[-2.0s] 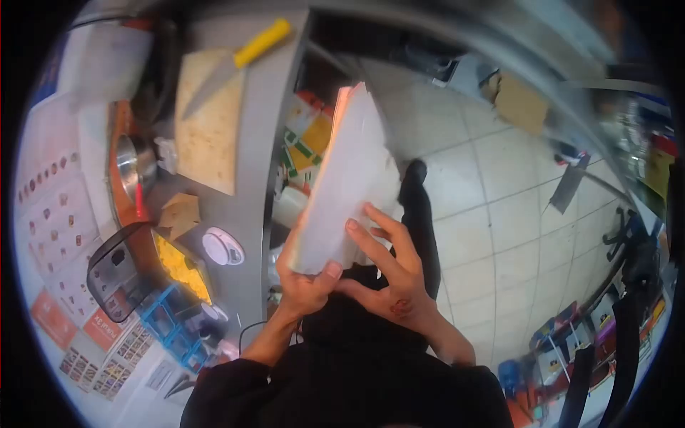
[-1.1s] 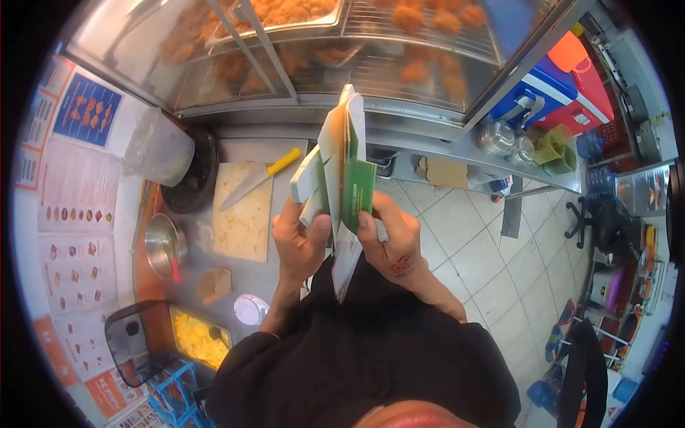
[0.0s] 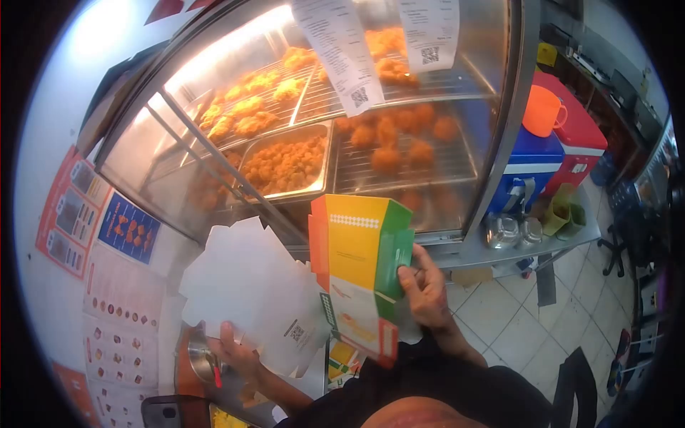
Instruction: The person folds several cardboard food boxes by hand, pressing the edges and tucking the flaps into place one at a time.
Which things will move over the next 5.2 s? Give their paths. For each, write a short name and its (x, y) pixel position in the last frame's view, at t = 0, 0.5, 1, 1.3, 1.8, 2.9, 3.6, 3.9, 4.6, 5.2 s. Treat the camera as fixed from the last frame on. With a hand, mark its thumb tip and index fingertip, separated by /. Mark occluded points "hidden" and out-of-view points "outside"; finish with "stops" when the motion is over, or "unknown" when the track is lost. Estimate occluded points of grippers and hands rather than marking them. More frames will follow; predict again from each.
stack of flat printed cardboard box blanks: (362, 273) (453, 293) (542, 307) (586, 302) (626, 242) (621, 241) (592, 250) (610, 239) (621, 238) (602, 212)
white, yellow and green cardboard food box: hidden hidden hidden hidden hidden hidden hidden hidden (585, 205) (576, 216)
left hand: (222, 326)/(210, 316) (255, 287)/(252, 268) (462, 253)/(460, 242) (553, 234)/(553, 236) (578, 252)/(573, 257) (574, 242)/(572, 243) (582, 226)/(575, 216) (623, 252)/(618, 231) (576, 206)/(575, 216) (572, 215)/(565, 217)
right hand: (401, 271)/(401, 238) (499, 291)/(503, 277) (560, 328)/(556, 321) (604, 318)/(587, 311) (625, 261)/(625, 261) (630, 247)/(633, 243) (615, 249)/(610, 247) (622, 246)/(621, 238) (643, 238)/(641, 237) (607, 197)/(604, 197)

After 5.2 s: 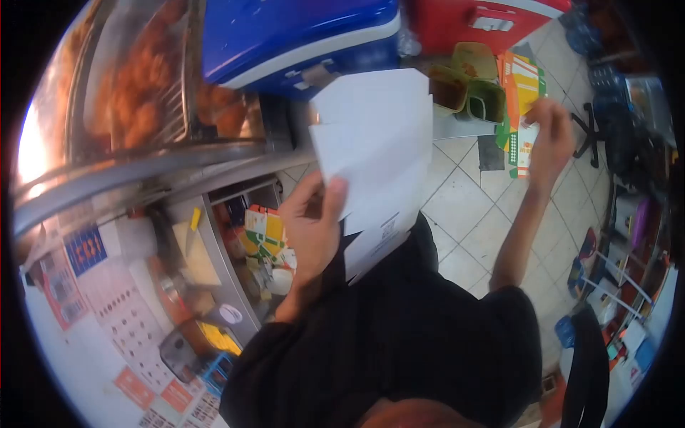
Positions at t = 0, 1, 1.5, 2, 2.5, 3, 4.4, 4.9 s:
stack of flat printed cardboard box blanks: (521, 112) (521, 112) (521, 112) (531, 166) (520, 114) (521, 137) stops
white, yellow and green cardboard food box: (372, 166) (367, 135) (416, 190) (377, 122) (331, 160) (323, 208) (164, 260) (163, 256)
left hand: (336, 180)/(341, 167) (328, 176)/(333, 158) (406, 204)/(407, 193) (293, 157)/(295, 135) (263, 194)/(259, 168) (322, 221)/(315, 198) (156, 239)/(160, 242) (156, 252)/(159, 240)
right hand: (541, 106)/(536, 100) (496, 199)/(482, 182) (444, 204)/(451, 181) (589, 178)/(587, 169) (545, 96)/(557, 89) (326, 234)/(313, 191) (155, 254)/(151, 255) (162, 250)/(156, 251)

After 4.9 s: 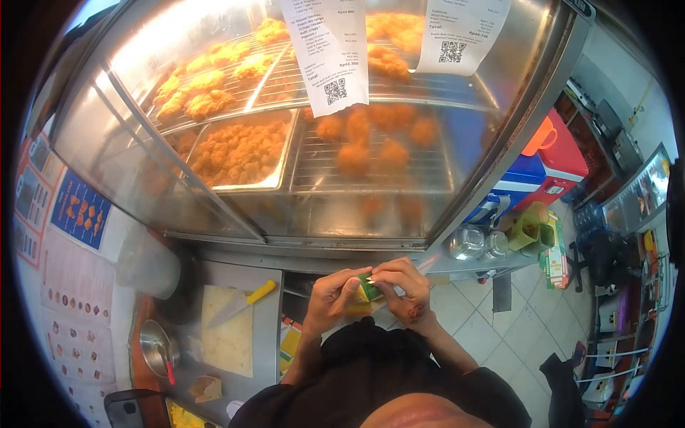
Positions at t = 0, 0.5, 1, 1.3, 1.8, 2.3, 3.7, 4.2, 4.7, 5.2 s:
white, yellow and green cardboard food box: (372, 291) (371, 297) (331, 265) (332, 267) (345, 267) (373, 272) (365, 326) (397, 319) (399, 304) (375, 293)
left hand: (360, 282)/(368, 271) (340, 294)/(346, 288) (328, 289)/(330, 271) (344, 292)/(340, 281) (353, 303)/(349, 296) (366, 303)/(359, 291) (379, 297)/(386, 295) (405, 293)/(395, 302) (370, 257)/(371, 252) (364, 277)/(361, 276)
right hand: (376, 282)/(377, 278) (392, 260)/(400, 243) (356, 299)/(359, 288) (359, 295)/(360, 289) (355, 306)/(357, 301) (357, 294)/(372, 275) (383, 299)/(381, 295) (420, 298)/(419, 295) (424, 306)/(421, 293) (385, 284)/(386, 279)

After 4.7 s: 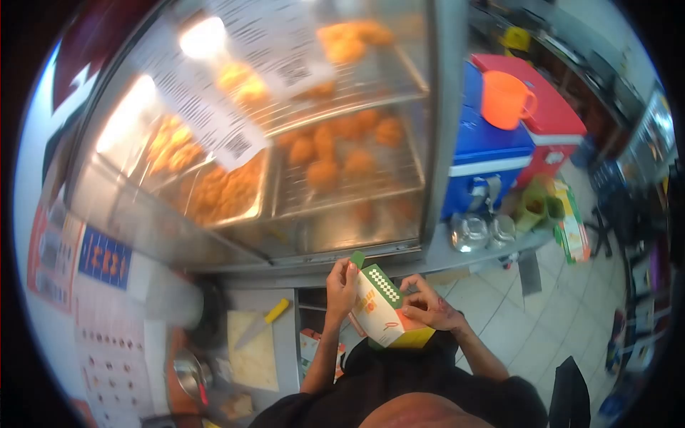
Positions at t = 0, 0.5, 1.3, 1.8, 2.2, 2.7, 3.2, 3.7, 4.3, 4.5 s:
white, yellow and green cardboard food box: (385, 308) (362, 299) (360, 292) (357, 315) (335, 273) (336, 283) (324, 297) (349, 269) (345, 271) (312, 282)
left hand: (353, 266)/(356, 261) (349, 285)/(348, 285) (350, 289)/(355, 296) (332, 288)/(336, 298) (325, 295)/(335, 290) (334, 292)/(330, 283) (343, 301)/(345, 292) (332, 294)/(336, 289) (342, 302)/(340, 297) (277, 300)/(282, 292)
right hand: (407, 308)/(403, 295) (369, 290)/(370, 285) (362, 294)/(360, 292) (383, 283)/(377, 273) (347, 318)/(349, 303) (353, 300)/(353, 295) (351, 296)/(350, 294) (346, 307)/(346, 303) (349, 303)/(355, 289) (351, 298)/(356, 280)

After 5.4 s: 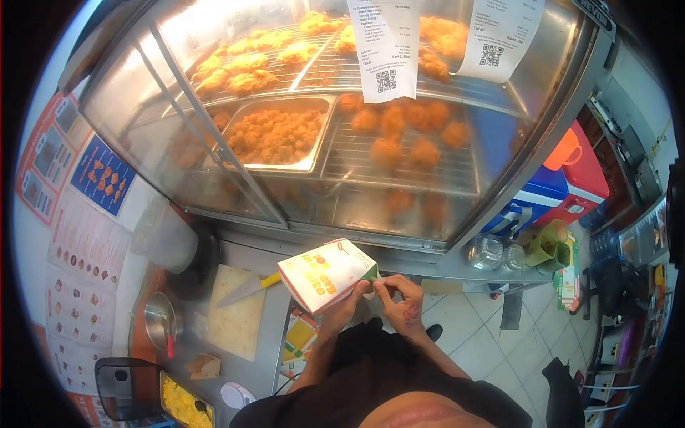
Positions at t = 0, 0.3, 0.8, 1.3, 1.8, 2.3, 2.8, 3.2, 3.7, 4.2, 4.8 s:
white, yellow and green cardboard food box: (326, 274) (333, 270) (347, 282) (380, 293) (391, 285) (351, 309) (326, 286) (291, 324) (206, 301) stops
left hand: (366, 283)/(362, 274) (366, 291)/(360, 277) (376, 308)/(370, 281) (370, 326)/(375, 312) (363, 281)/(356, 274) (319, 293)/(330, 299) (305, 307)/(304, 295) (293, 319)/(295, 307) (247, 289)/(230, 280) (327, 327)/(325, 331) (348, 335)/(347, 338)
right hand: (378, 286)/(378, 282) (374, 294)/(376, 292) (372, 308)/(386, 290) (407, 261)/(394, 276) (414, 263)/(397, 284) (355, 275)/(350, 289) (334, 309)/(327, 298) (345, 318)/(338, 288) (551, 286)/(546, 287) (560, 251)/(567, 253) (567, 243)/(565, 248)

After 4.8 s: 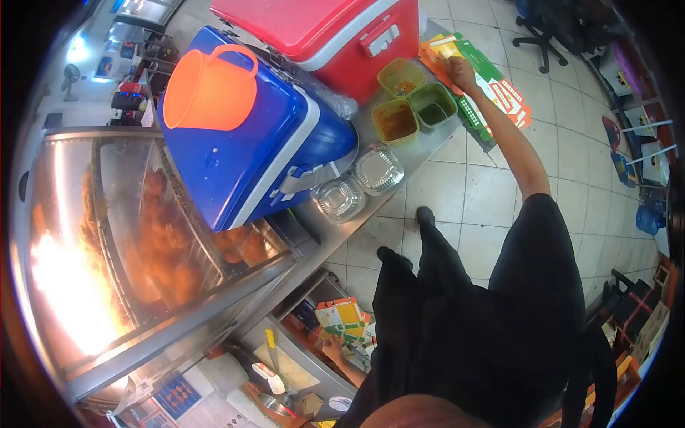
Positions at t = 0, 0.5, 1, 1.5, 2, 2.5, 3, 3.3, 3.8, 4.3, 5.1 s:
white, yellow and green cardboard food box: (476, 77) (501, 113) (316, 307) (255, 379) (254, 393) (250, 375) (263, 373) (272, 373) (270, 376) (268, 383) (266, 386)
left hand: (330, 335)/(334, 336) (341, 285)/(355, 293) (300, 333)/(297, 317) (270, 385)/(263, 384) (268, 398)/(264, 395) (264, 388)/(262, 385) (258, 382)/(256, 375) (264, 367)/(266, 364) (264, 375)/(265, 369) (266, 384)/(267, 381) (268, 380)/(267, 372)
right hand: (442, 58)/(447, 65) (554, 151)/(554, 135) (355, 332)/(336, 337) (278, 379)/(273, 378) (268, 396)/(265, 395) (268, 385)/(264, 380) (258, 370)/(253, 366) (266, 377)/(259, 378) (263, 379)/(258, 380) (269, 382)/(262, 370) (279, 387)/(272, 383)

